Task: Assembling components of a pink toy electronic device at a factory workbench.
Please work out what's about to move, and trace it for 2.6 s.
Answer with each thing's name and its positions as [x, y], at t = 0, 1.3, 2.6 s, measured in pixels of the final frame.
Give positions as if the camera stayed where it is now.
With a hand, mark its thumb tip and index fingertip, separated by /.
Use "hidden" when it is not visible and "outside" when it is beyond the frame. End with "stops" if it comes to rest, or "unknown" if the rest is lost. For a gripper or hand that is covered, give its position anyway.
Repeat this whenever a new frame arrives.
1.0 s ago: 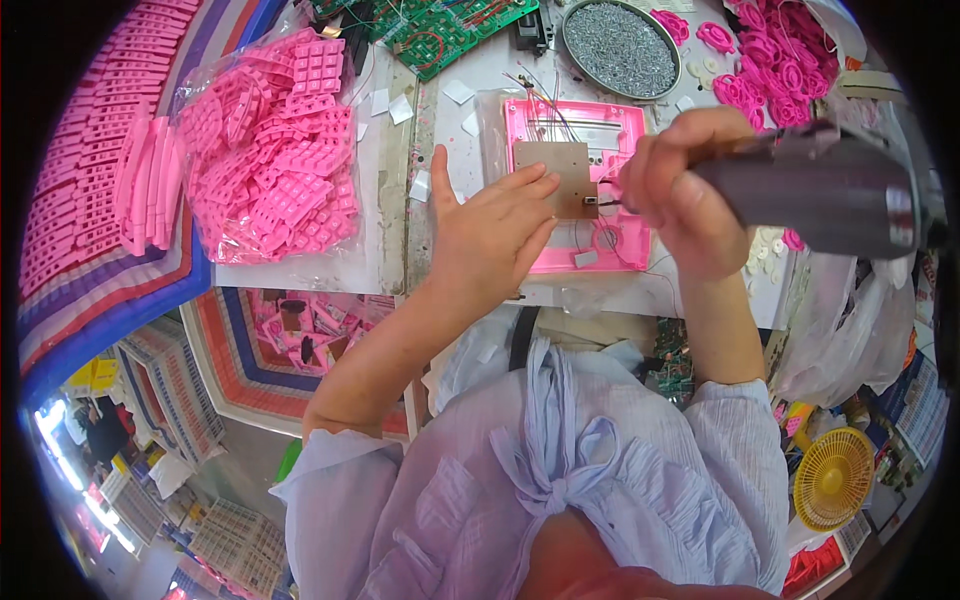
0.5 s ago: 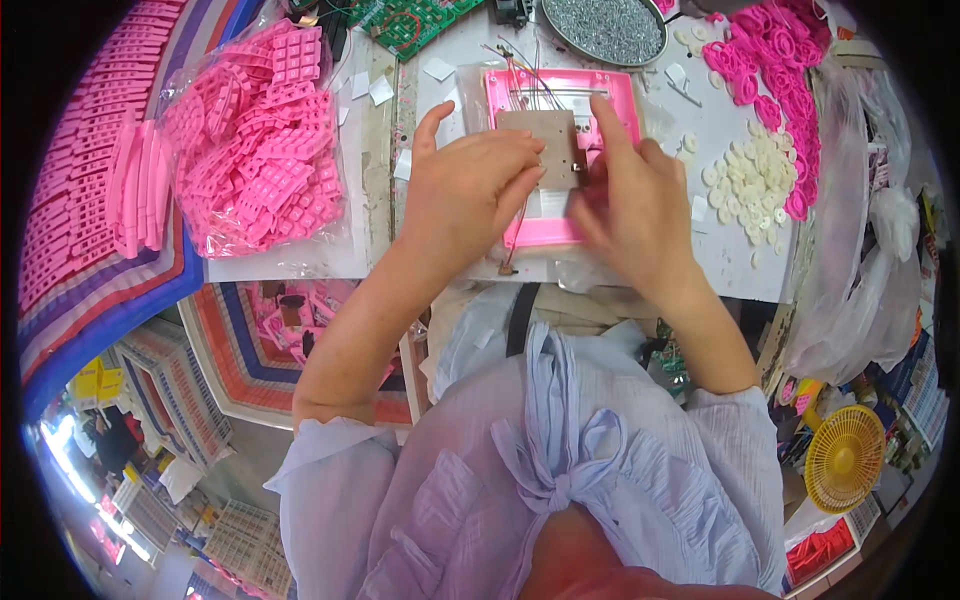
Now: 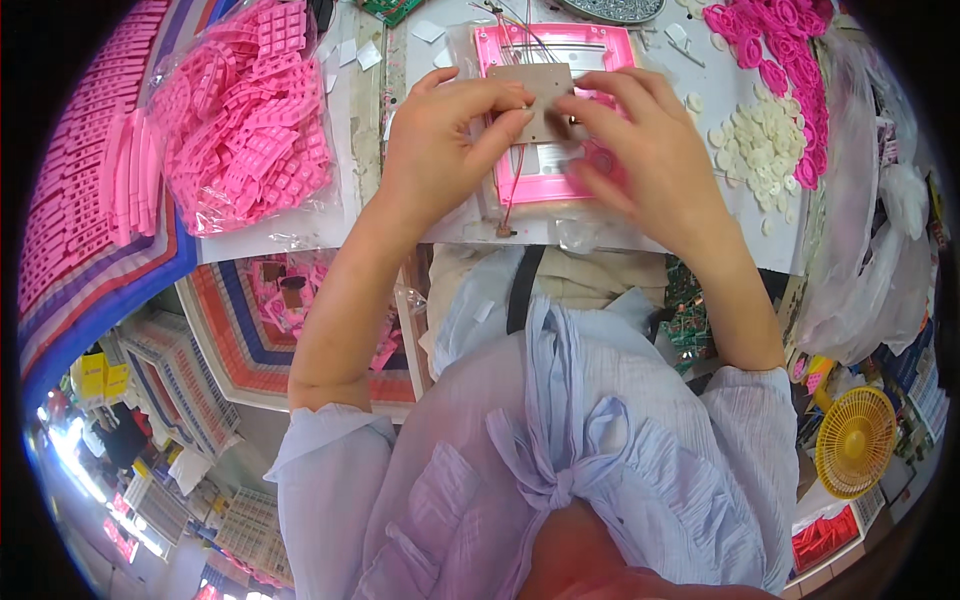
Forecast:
left hand: [520, 115]/[519, 108] [487, 127]/[488, 115] [464, 133]/[458, 115]
right hand: [596, 143]/[575, 105] [566, 142]/[550, 116] [580, 143]/[564, 113]

